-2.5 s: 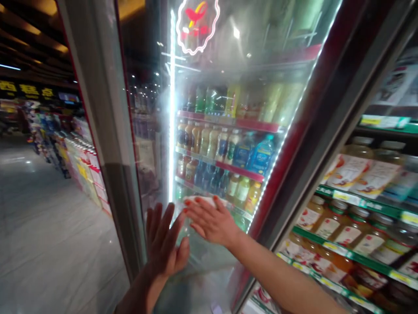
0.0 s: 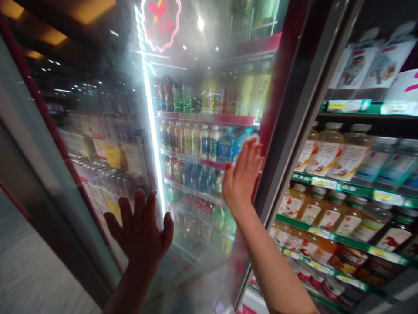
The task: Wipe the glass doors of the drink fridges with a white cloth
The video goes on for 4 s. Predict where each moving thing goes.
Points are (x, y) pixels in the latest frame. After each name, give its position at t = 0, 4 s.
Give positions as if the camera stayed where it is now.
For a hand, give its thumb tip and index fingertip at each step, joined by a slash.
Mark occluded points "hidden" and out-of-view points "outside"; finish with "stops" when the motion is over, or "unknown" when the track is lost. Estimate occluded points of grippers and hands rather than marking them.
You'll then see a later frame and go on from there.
white cloth: (250, 144) (214, 210)
left hand: (167, 215)/(151, 198) (170, 219)/(170, 201)
right hand: (224, 175)/(240, 154) (205, 222)/(206, 206)

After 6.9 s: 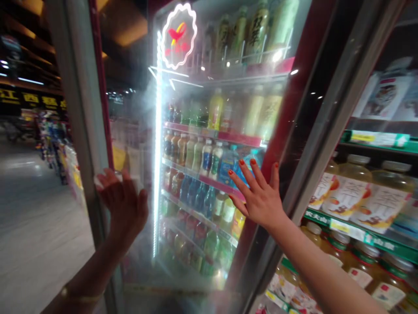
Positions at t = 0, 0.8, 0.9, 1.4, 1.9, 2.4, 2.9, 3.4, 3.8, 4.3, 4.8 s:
white cloth: (112, 181) (136, 207) (190, 212) (179, 199) (164, 182) (146, 159) (198, 155) (197, 204) (197, 222) (196, 244) (162, 237)
glass fridge door: (186, 157) (199, 166) (203, 167) (202, 169) (200, 168) (200, 164) (203, 169) (202, 168) (200, 168) (193, 169) (191, 171)
left hand: (152, 197)/(132, 176) (167, 212)/(147, 200) (186, 217)/(178, 202) (173, 226)/(161, 213) unknown
right hand: (229, 194)/(230, 173) (232, 198)/(234, 179) (234, 202)/(235, 184) (238, 217)/(243, 202) (237, 216)/(244, 202) (240, 215)/(253, 199) (247, 219)/(256, 202) (247, 221)/(253, 204) stops

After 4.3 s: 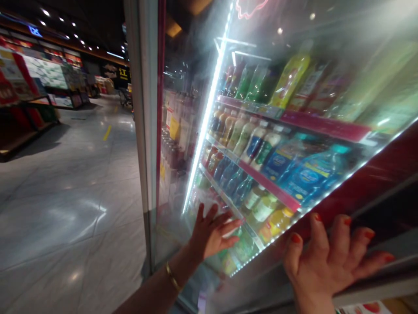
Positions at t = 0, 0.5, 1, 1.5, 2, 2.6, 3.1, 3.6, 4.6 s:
white cloth: (219, 224) (190, 203) (152, 176) (176, 171) hidden hidden (197, 202) (172, 196) (100, 181)
glass fridge door: (235, 148) (232, 149) (235, 145) (242, 148) (233, 148) (236, 147) (236, 154) (231, 149) (212, 136)
left hand: (227, 230)/(229, 215) (201, 219)/(192, 205) (195, 193)/(172, 172) (209, 188)/(187, 164) (246, 203)/(246, 175) (238, 229)/(242, 206) (234, 223)/(233, 198) (257, 228)/(269, 207) (172, 200)/(147, 177)
right hand: (290, 236)/(315, 218) (289, 235)/(316, 219) (286, 233)/(317, 223) (284, 232)/(314, 223) (288, 233)/(315, 222) (286, 232)/(316, 223) (328, 286)/(401, 291) (298, 298)/(379, 298) (251, 232)/(274, 226)

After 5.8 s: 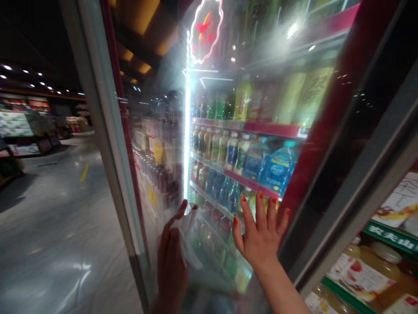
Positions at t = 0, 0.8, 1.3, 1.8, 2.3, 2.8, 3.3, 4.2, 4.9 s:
white cloth: (187, 237) (134, 178) (146, 180) (163, 165) (179, 172) (204, 208) hidden hidden (203, 198)
glass fridge door: (206, 157) (204, 155) (217, 154) (220, 154) (216, 155) (219, 150) (218, 154) (213, 152) (215, 148)
left hand: (178, 226)/(184, 204) (146, 174)/(142, 163) (170, 177)/(151, 155) (187, 169)/(182, 153) (203, 178)/(189, 156) (219, 211)/(213, 193) (198, 212)/(185, 197) (185, 211)/(168, 199) (224, 205)/(217, 183)
right hand: (236, 214)/(244, 198) (247, 212)/(251, 192) (247, 193)/(256, 169) (246, 188)/(253, 166) (244, 200)/(248, 181) (246, 200)/(249, 181) (245, 201)/(249, 182) (245, 203)/(250, 183) (245, 203)/(251, 185)

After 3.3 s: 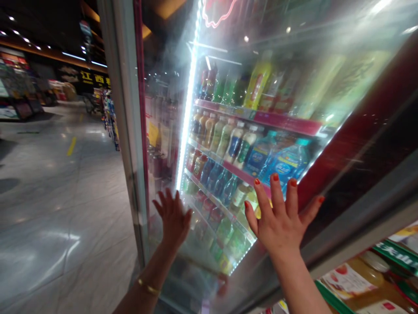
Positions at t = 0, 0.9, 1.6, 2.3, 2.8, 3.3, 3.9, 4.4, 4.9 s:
white cloth: hidden hidden (201, 193) (213, 160) (284, 190) (295, 215) hidden hidden (240, 190)
glass fridge door: (222, 144) (217, 141) (220, 136) (232, 144) (242, 155) (227, 150) (215, 146) (209, 142) (211, 140)
left hand: (192, 204)/(179, 188) (178, 202)/(159, 189) (223, 201)/(219, 177) (245, 174)/(243, 143) (296, 200)/(308, 167) (305, 223)/(331, 204) (196, 211)/(183, 193) (179, 200)/(160, 181) unknown
right hand: (245, 199)/(256, 180) (246, 201)/(258, 182) (245, 201)/(260, 185) (275, 234)/(303, 223) (296, 268)/(334, 254) unknown

